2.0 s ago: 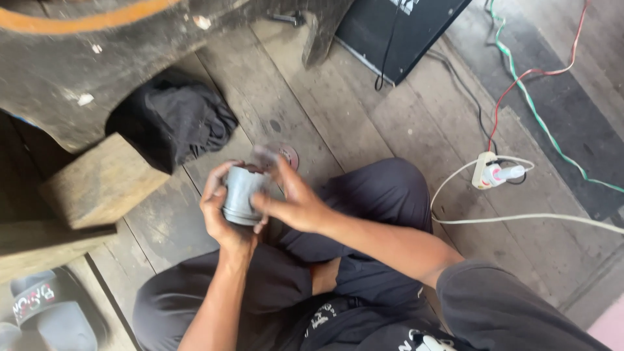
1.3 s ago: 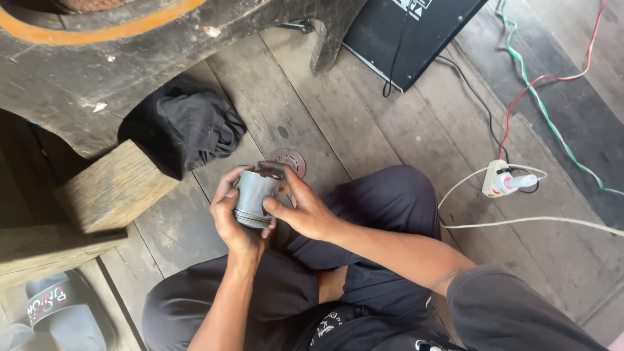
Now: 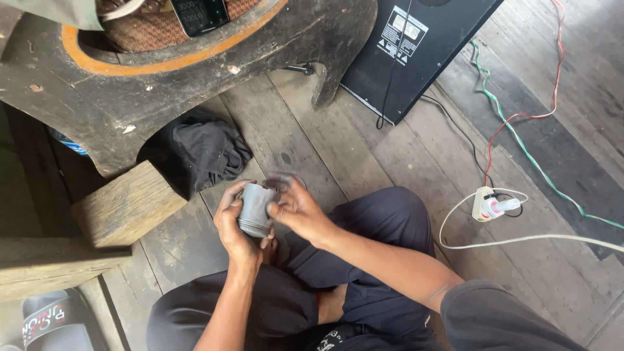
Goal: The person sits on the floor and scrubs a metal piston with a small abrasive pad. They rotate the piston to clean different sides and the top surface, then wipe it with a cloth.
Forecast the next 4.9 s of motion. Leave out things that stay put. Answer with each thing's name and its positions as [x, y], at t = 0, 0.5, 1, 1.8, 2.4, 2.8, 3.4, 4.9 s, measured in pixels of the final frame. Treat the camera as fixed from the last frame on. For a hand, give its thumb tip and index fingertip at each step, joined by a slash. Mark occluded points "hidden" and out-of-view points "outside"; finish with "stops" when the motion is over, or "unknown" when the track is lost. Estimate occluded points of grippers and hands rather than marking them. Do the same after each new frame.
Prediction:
grey metal piston: [256, 210] [256, 209] [257, 209] [257, 214] [255, 215] [258, 210] [251, 207] [264, 185]
left hand: [237, 201]/[253, 178] [235, 200]/[250, 177] [235, 205]/[252, 181] [236, 206]/[249, 182] [229, 206]/[245, 187] [232, 200]/[245, 186] [226, 196]/[236, 186] [228, 187]/[231, 161]
right hand: [265, 209]/[268, 175] [258, 220]/[266, 175] [261, 219]/[265, 191] [256, 220]/[272, 189] [264, 214]/[275, 166] [265, 212]/[278, 186] [296, 176]/[299, 176] [290, 181]/[289, 159]

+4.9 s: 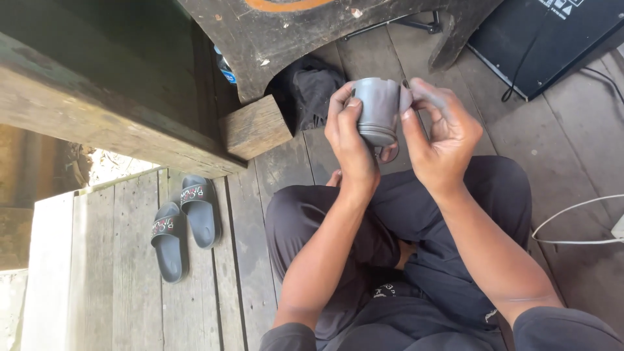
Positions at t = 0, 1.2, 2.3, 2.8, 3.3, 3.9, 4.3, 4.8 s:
grey metal piston: [377, 110] [352, 125] [337, 130] [340, 133] [340, 138] [339, 133] [348, 119] [360, 124]
small dark abrasive pad: [406, 99] [370, 103] hidden hidden hidden hidden [364, 99] hidden
left hand: [351, 99]/[356, 85] [339, 113]/[358, 121] [320, 110]/[344, 125] [327, 114]/[350, 128] [330, 120]/[344, 128] [336, 128]/[341, 118] [372, 123]/[352, 106] [395, 148]/[358, 102]
right hand: [404, 105]/[412, 83] [357, 171]/[361, 126] [348, 146]/[363, 94] [351, 152]/[360, 106] [353, 159]/[373, 104] [356, 158]/[374, 100] [364, 179]/[369, 108] [402, 189]/[387, 129]

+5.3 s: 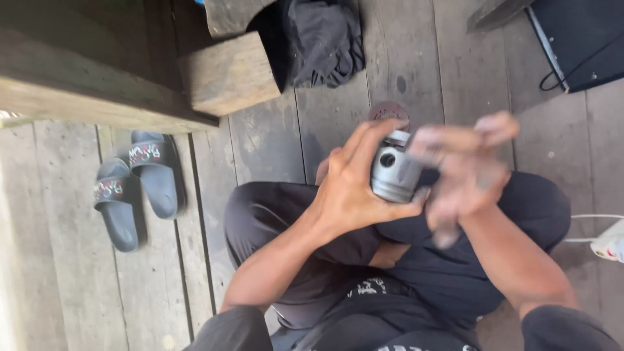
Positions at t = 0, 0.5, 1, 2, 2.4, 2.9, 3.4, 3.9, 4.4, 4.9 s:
grey metal piston: [397, 168] [386, 163] [394, 142] [375, 118] [353, 120] [337, 115] [340, 113] [320, 112] [325, 119] [327, 123]
small dark abrasive pad: hidden hidden hidden hidden hidden [398, 117] [372, 111] [373, 112] [375, 108] [356, 130]
left hand: [421, 193]/[401, 121] [411, 198]/[393, 127] [342, 99]/[384, 153] [404, 158]/[376, 76] [356, 142]/[347, 76] [315, 96]/[344, 89] [317, 104]/[344, 91] [294, 103]/[313, 93] [301, 100]/[323, 91] [304, 99]/[334, 94]
right hand: [450, 240]/[406, 150] [410, 211]/[431, 153] [414, 151]/[419, 107] [412, 131]/[373, 136] [352, 163]/[340, 141] [407, 131]/[410, 115] [385, 123]/[376, 111] [361, 177]/[375, 111] [356, 200]/[384, 112] [350, 231]/[349, 150]

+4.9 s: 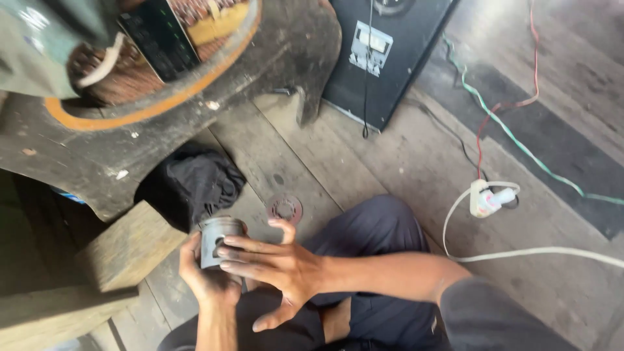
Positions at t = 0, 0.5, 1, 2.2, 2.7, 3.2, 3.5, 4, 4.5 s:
grey metal piston: [222, 244] [225, 249] [226, 250] [233, 247] [242, 248] [245, 250] [236, 250] [240, 248] [231, 248]
small dark abrasive pad: [223, 248] [229, 237] [225, 257] [228, 252] [239, 249] [243, 234] [236, 253] [235, 241] [234, 237]
left hand: [192, 238]/[219, 220] [198, 236]/[222, 220] [201, 235]/[227, 222] [210, 230]/[232, 221] [219, 232]/[233, 232] [219, 234]/[238, 234] [215, 238]/[240, 226] [216, 238]/[236, 231] [209, 240]/[227, 227]
right hand: [255, 327]/[227, 264] [257, 287]/[237, 228] [263, 318]/[229, 258] [264, 318]/[233, 253] [269, 306]/[240, 243] [270, 293]/[241, 238] [268, 310]/[238, 259] [261, 292]/[238, 251] [252, 296]/[236, 247]

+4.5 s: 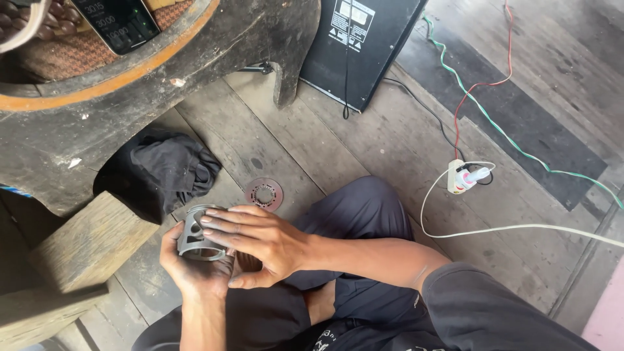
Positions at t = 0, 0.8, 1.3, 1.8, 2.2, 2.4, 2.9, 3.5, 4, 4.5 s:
grey metal piston: [203, 234] [203, 233] [213, 228] [216, 225] [211, 235] [211, 235] [216, 230] [186, 239] [174, 240] [173, 241]
small dark abrasive pad: [204, 222] hidden hidden hidden hidden hidden hidden [210, 216] [213, 214] [200, 218]
left hand: [177, 227]/[196, 212] [172, 228]/[192, 219] [182, 221]/[217, 204] [182, 221]/[210, 210] [178, 229]/[210, 212] [177, 230]/[206, 211] [178, 229]/[201, 209] [172, 242]/[160, 227] [162, 237]/[145, 232] [162, 239]/[145, 234]
right hand: [229, 282]/[207, 233] [250, 293]/[205, 244] [249, 262]/[211, 218] [262, 285]/[213, 235] [258, 274]/[217, 226] [261, 279]/[216, 227] [266, 294]/[219, 242] [226, 232]/[211, 218] [228, 227]/[215, 205] [218, 236]/[204, 223]

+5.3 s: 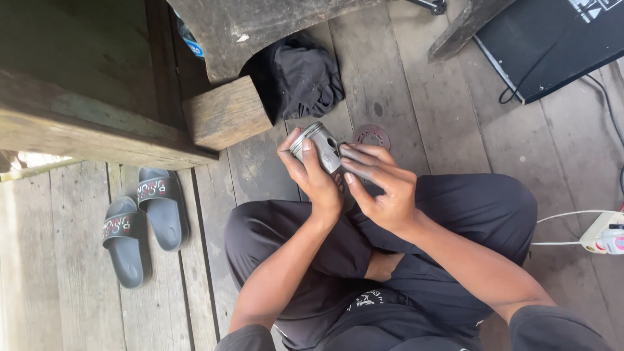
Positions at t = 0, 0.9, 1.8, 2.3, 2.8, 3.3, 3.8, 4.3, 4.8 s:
grey metal piston: [318, 149] [355, 169] [344, 163] [350, 166] [347, 166] [346, 170] [353, 169] [352, 173] [344, 173]
small dark abrasive pad: [342, 156] hidden [363, 180] [352, 189] [350, 187] [358, 192] [355, 194] [356, 200] [371, 191]
left hand: [308, 142]/[300, 133] [356, 155]/[356, 138] [330, 154]/[342, 135] [338, 156]/[349, 135] [328, 156]/[348, 136] [328, 159]/[346, 137] [329, 156]/[346, 141] [335, 168]/[349, 144] [322, 166]/[343, 142]
right hand: [345, 169]/[341, 158] [343, 189]/[359, 129] [356, 185]/[352, 128] [352, 192]/[353, 127] [353, 194]/[356, 127] [357, 197]/[357, 125] [350, 202]/[355, 125] [359, 202]/[353, 132] [367, 200]/[355, 132]

